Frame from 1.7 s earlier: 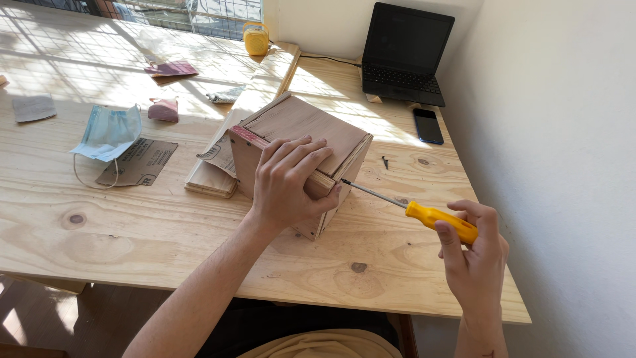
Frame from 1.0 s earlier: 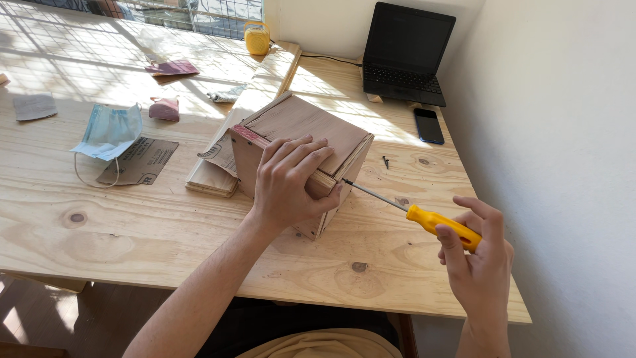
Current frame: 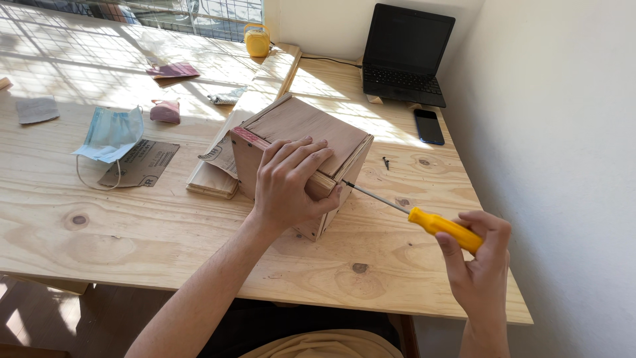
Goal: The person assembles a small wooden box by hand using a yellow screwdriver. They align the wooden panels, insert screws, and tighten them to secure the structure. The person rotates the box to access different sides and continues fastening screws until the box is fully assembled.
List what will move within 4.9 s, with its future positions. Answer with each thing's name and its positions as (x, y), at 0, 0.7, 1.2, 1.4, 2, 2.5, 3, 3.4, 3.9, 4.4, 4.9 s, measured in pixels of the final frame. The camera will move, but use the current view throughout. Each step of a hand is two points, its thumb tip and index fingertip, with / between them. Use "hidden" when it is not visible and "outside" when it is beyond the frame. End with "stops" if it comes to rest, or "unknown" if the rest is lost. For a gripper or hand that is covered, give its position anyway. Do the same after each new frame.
right hand: (442, 233)/(468, 216) (437, 237)/(463, 217) (446, 235)/(445, 216) (431, 239)/(461, 213) (436, 239)/(468, 214) (456, 231)/(449, 216) (441, 243)/(475, 215) (440, 240)/(470, 206) (441, 238)/(473, 212) (449, 234)/(454, 208) (437, 243)/(464, 218)

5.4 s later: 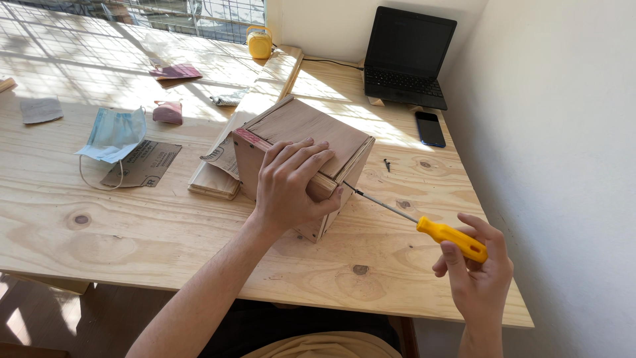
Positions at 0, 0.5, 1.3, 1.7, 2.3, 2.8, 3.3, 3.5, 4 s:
small wooden box: (303, 162) (303, 162) (304, 163) (306, 163) (305, 163) (308, 165) (312, 167) (316, 160) (329, 171)
yellow screwdriver: (427, 227) (438, 218) (426, 234) (454, 231) stops
black screw: (350, 186) (352, 187) (352, 187) (350, 189) (393, 183) (395, 173) stops
left hand: (339, 185)/(333, 155) (341, 185)/(333, 156) (342, 186)/(335, 157) (345, 192)/(336, 158) (345, 193)/(335, 159) (300, 162)/(273, 115) (294, 189)/(275, 121) (291, 195)/(279, 116) (303, 212)/(279, 117)
right hand: (446, 240)/(461, 220) (447, 229)/(454, 215) (404, 229)/(399, 222) (358, 195)/(349, 207) (399, 187)/(400, 187) (347, 197)/(373, 146) (348, 200)/(370, 151) (353, 201)/(375, 143) (372, 192)/(366, 151)

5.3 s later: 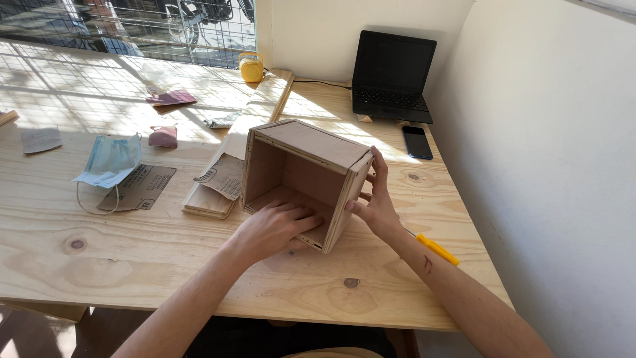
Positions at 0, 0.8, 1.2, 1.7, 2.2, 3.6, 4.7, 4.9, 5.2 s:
small wooden box: (306, 183) (291, 187) (289, 190) (288, 190) (287, 187) stops
yellow screwdriver: (423, 241) (423, 241) (391, 231) (323, 251) (308, 239) (350, 232) (339, 228) (351, 227) (353, 228)
black screw: hidden hidden hidden (329, 219) (329, 212) stops
left hand: (310, 248)/(314, 225) (312, 250)/(297, 243) (309, 216)/(325, 176) (312, 219)/(323, 178) (292, 196)/(317, 168) (291, 180)/(316, 164) (296, 195)/(317, 166) stops
right hand: (341, 207)/(375, 147) (381, 232)/(385, 192) (413, 243)/(410, 228) (397, 265)/(400, 255) (390, 259)/(391, 252) (415, 247)/(407, 237) (411, 264)/(408, 259) (421, 262)/(425, 237) (413, 266)/(423, 261)

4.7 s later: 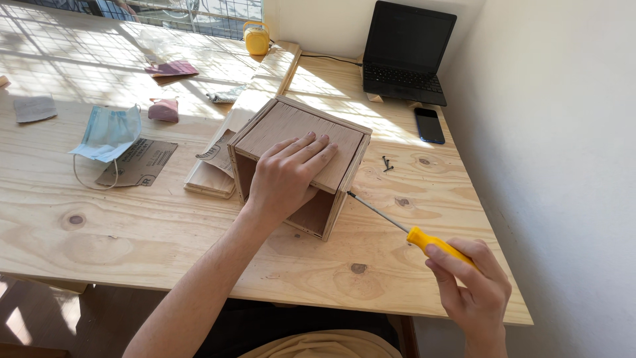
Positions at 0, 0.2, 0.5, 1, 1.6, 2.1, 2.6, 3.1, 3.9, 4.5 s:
small wooden box: (299, 165) (299, 166) (299, 165) (298, 162) (295, 159) (295, 160) (299, 147) (300, 145) (286, 145) (285, 148)
yellow screwdriver: (416, 237) (417, 234) (418, 238) (409, 226) (409, 218) (409, 215) (415, 167) (401, 199) (393, 193) (404, 194)
black screw: (349, 193) (349, 194) (350, 194) (339, 189) (339, 183) (340, 184) (341, 165) (341, 163) (329, 162) (337, 165)
left hand: (310, 179)/(334, 148) (308, 180)/(334, 149) (309, 178)/(335, 149) (301, 155)/(333, 144) (300, 150)/(329, 141) (300, 151)/(329, 141) (306, 144)/(332, 125) (304, 146)/(330, 124) (297, 142)/(315, 123) (301, 153)/(320, 127)
right hand: (432, 256)/(431, 252) (444, 255)/(447, 228) (434, 259)/(447, 254) (410, 250)/(438, 219) (421, 230)/(448, 209) (423, 230)/(430, 215) (425, 168)/(429, 154) (411, 218)/(413, 199) (412, 207)/(424, 185) (412, 208)/(437, 199)

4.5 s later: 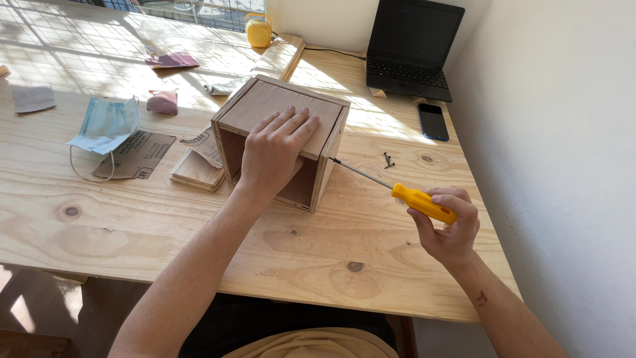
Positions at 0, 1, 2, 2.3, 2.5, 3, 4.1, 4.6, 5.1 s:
left hand: (296, 147)/(316, 120) (296, 151)/(316, 122) (295, 152)/(316, 121) (295, 152)/(315, 121) (294, 153)/(315, 122) (294, 152)/(315, 122) (295, 147)/(314, 121) (298, 133)/(317, 119) (296, 135)/(317, 119)
right hand: (409, 205)/(435, 196) (420, 204)/(441, 187) (418, 201)/(445, 181) (428, 197)/(428, 179) (419, 202)/(444, 180) (438, 202)/(434, 181) (430, 199)/(451, 174) (429, 204)/(427, 178) (419, 195)/(443, 170)

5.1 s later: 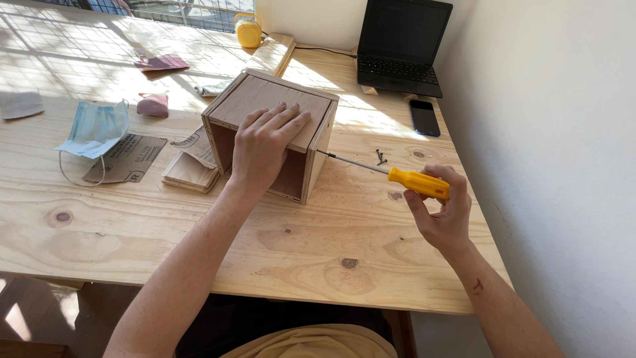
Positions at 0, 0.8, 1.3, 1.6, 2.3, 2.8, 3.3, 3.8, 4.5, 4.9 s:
yellow screwdriver: (396, 175) (393, 181) (380, 212) (380, 211) (380, 211) (387, 165) (390, 151) stops
black screw: (323, 153) (324, 153) (324, 153) (323, 152) (379, 165) stops
left hand: (287, 133)/(307, 117) (285, 135)/(305, 116) (287, 137)/(308, 116) (287, 134)/(308, 116) (283, 139)/(307, 120) (288, 147)/(308, 119) (288, 148)/(309, 122) (281, 149)/(309, 126) (285, 151)/(310, 125) (288, 150)/(309, 127)
right hand: (409, 190)/(432, 164) (398, 198)/(405, 178) (383, 224)/(384, 205) (329, 149)/(325, 162) (382, 168)/(386, 164) (397, 169)/(399, 169) (397, 151)/(397, 144) (396, 148)/(390, 165) (390, 153)/(389, 150) (403, 140)/(392, 147)

